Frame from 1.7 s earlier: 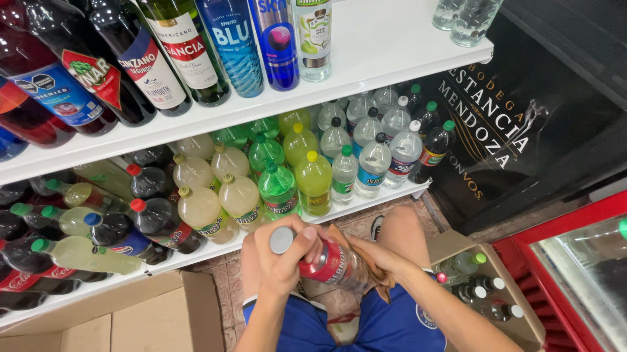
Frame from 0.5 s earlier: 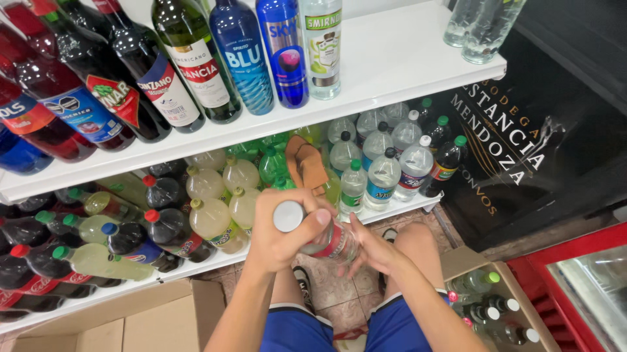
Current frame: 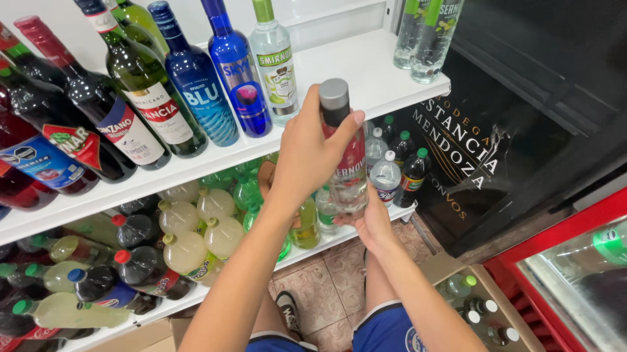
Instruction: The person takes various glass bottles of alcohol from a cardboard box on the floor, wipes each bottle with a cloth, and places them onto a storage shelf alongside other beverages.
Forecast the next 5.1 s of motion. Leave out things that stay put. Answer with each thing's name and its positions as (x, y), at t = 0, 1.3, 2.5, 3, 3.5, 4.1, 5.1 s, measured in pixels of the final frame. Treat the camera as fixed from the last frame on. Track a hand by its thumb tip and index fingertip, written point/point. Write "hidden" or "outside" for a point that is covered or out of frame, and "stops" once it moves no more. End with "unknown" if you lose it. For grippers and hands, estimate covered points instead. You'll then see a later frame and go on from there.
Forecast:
red-label Sernova vodka bottle: (346, 161) (396, 34) (390, 68) stops
left hand: (361, 123)/(340, 112) (360, 111)/(344, 105) (366, 146)/(349, 122) (364, 150)/(348, 122) (361, 151)/(347, 121) (359, 151)/(346, 121) (366, 146)/(354, 127)
right hand: (366, 184)/(347, 198) (368, 76)/(402, 55) (375, 102)/(404, 87) (371, 101)/(382, 96) (379, 92)/(383, 91) (381, 96)/(381, 90) (448, 302)/(444, 304)

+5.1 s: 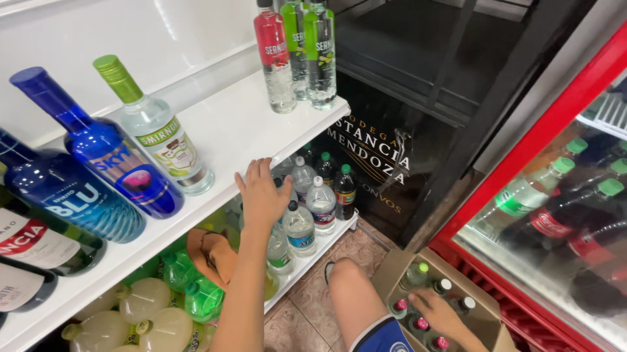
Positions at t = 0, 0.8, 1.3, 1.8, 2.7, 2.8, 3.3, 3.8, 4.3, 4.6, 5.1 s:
red-label Sernova vodka bottle: (460, 307) (460, 307) (460, 307) (458, 314) (540, 310) (546, 301) (454, 319) (328, 347) outside outside outside
orange cleaning cloth: (212, 255) (212, 255) (212, 255) (212, 255) (212, 255) (212, 255) (212, 255) (212, 255) (220, 253) (220, 254) (255, 276)
left hand: (289, 183)/(271, 167) (399, 283)/(402, 283) (408, 284)/(410, 285) (418, 280)/(419, 282) (432, 283)/(434, 287) (437, 285)/(440, 287) outside/(434, 299) outside/(342, 337) outside outside outside
right hand: (410, 299)/(407, 301) outside (467, 317)/(477, 301) (469, 323)/(474, 332) (576, 313)/(598, 337) (600, 290)/(613, 311) (461, 246)/(469, 256) (290, 246)/(288, 259) (221, 272)/(250, 254) (238, 265)/(247, 258) (287, 272)/(267, 259)

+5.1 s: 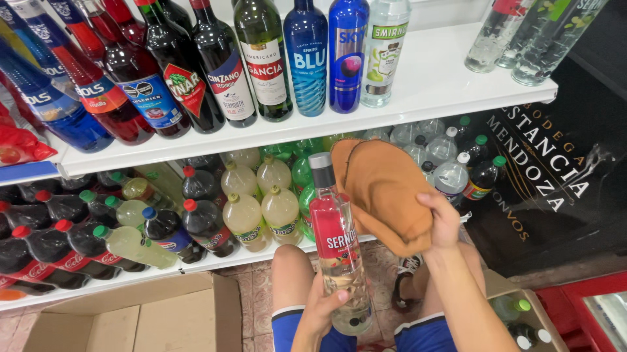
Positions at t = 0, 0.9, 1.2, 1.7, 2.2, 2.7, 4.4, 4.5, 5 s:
red-label Sernova vodka bottle: (339, 249) (383, 261) (414, 281) (408, 251) (403, 242) (418, 256) (361, 271) (355, 264) (343, 260)
orange cleaning cloth: (387, 194) (416, 246) (447, 227) (441, 255) (425, 273) (453, 289) (416, 339) (389, 319) (381, 293)
left hand: (350, 298)/(358, 271) (395, 327)/(394, 284) (400, 338)/(428, 306) (399, 303)/(410, 274) (371, 278)/(385, 250) (380, 282)/(400, 278) (356, 176)/(343, 203) (344, 172)/(334, 199) (339, 229)/(335, 244)
right hand: (418, 204)/(400, 188) (428, 214)/(413, 193) (452, 196)/(405, 193) (425, 252)/(429, 200) (407, 279)/(432, 225) (436, 280)/(401, 253) (429, 342)/(366, 345) (407, 332)/(350, 324) (377, 271)/(365, 267)

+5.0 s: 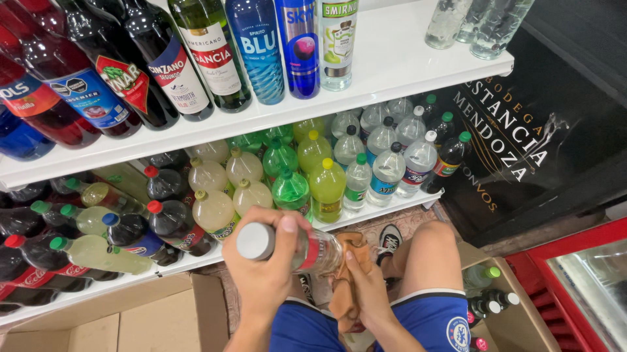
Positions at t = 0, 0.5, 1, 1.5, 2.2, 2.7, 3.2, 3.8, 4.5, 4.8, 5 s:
red-label Sernova vodka bottle: (309, 251) (252, 293) (273, 269) (371, 213) (434, 188) (517, 65) outside outside outside outside outside
orange cleaning cloth: (351, 279) (285, 175) (289, 178) stops
left hand: (290, 223)/(288, 238) (248, 252)/(250, 273) (283, 231)/(276, 249) (385, 170)/(370, 174) (443, 160)/(418, 159) (377, 199)/(376, 190) (350, 252)/(351, 258) (356, 254)/(357, 261) stops
right hand: (348, 257)/(336, 254) (277, 173)/(283, 158) (319, 224)/(297, 238) (372, 225)/(349, 214) (371, 228)/(395, 193) (427, 129)/(454, 107) (442, 54)/(473, 26) (438, 47)/(470, 24) (437, 51)/(480, 36) (435, 63)/(475, 52) (437, 61)/(477, 50)

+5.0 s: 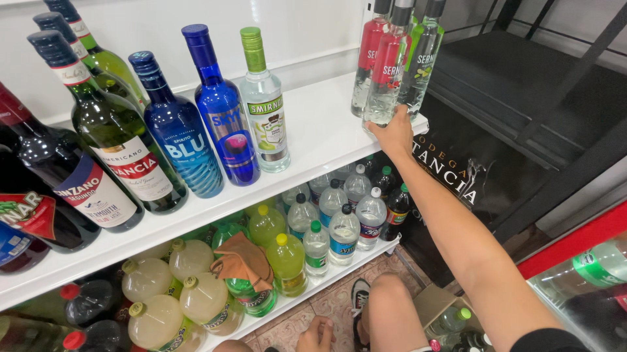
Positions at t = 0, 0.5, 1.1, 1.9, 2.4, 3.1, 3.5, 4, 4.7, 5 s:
red-label Sernova vodka bottle: (388, 72) (391, 74) (393, 73) (391, 71) (391, 72) (385, 111) stops
right hand: (366, 127)/(397, 114) (373, 124)/(402, 111) (374, 123)/(402, 112) (373, 122)/(399, 113) (377, 124)/(400, 114) (416, 223)/(416, 223) (475, 348)/outside outside outside outside

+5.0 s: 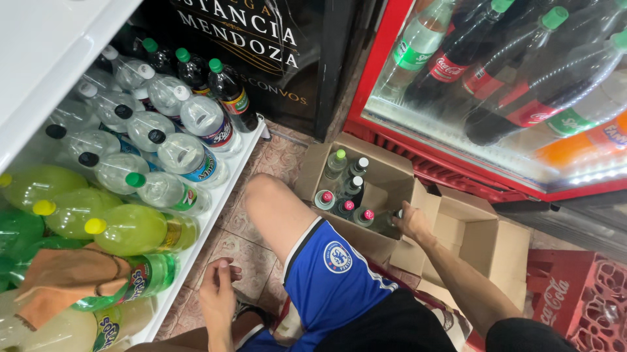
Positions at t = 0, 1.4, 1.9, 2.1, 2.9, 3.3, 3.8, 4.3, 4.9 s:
orange-label Sernova vodka bottle: (390, 220) (323, 234) (251, 310) (224, 305) outside (110, 344) outside outside outside
orange cleaning cloth: (71, 281) (71, 281) (71, 281) (71, 281) (80, 278) outside outside (145, 307) (187, 328)
left hand: (223, 267)/(234, 269) (347, 280)/(321, 223) (263, 333)/(292, 262) (242, 345)/(271, 285) outside outside/(179, 319) outside/(189, 341) outside/(219, 330) outside
right hand: (394, 223)/(405, 219) (299, 139)/(317, 146) (227, 208)/(206, 224) (164, 262)/(164, 258) (88, 258)/(81, 278) outside outside/(111, 319) (120, 347)/(100, 298) outside/(168, 276)

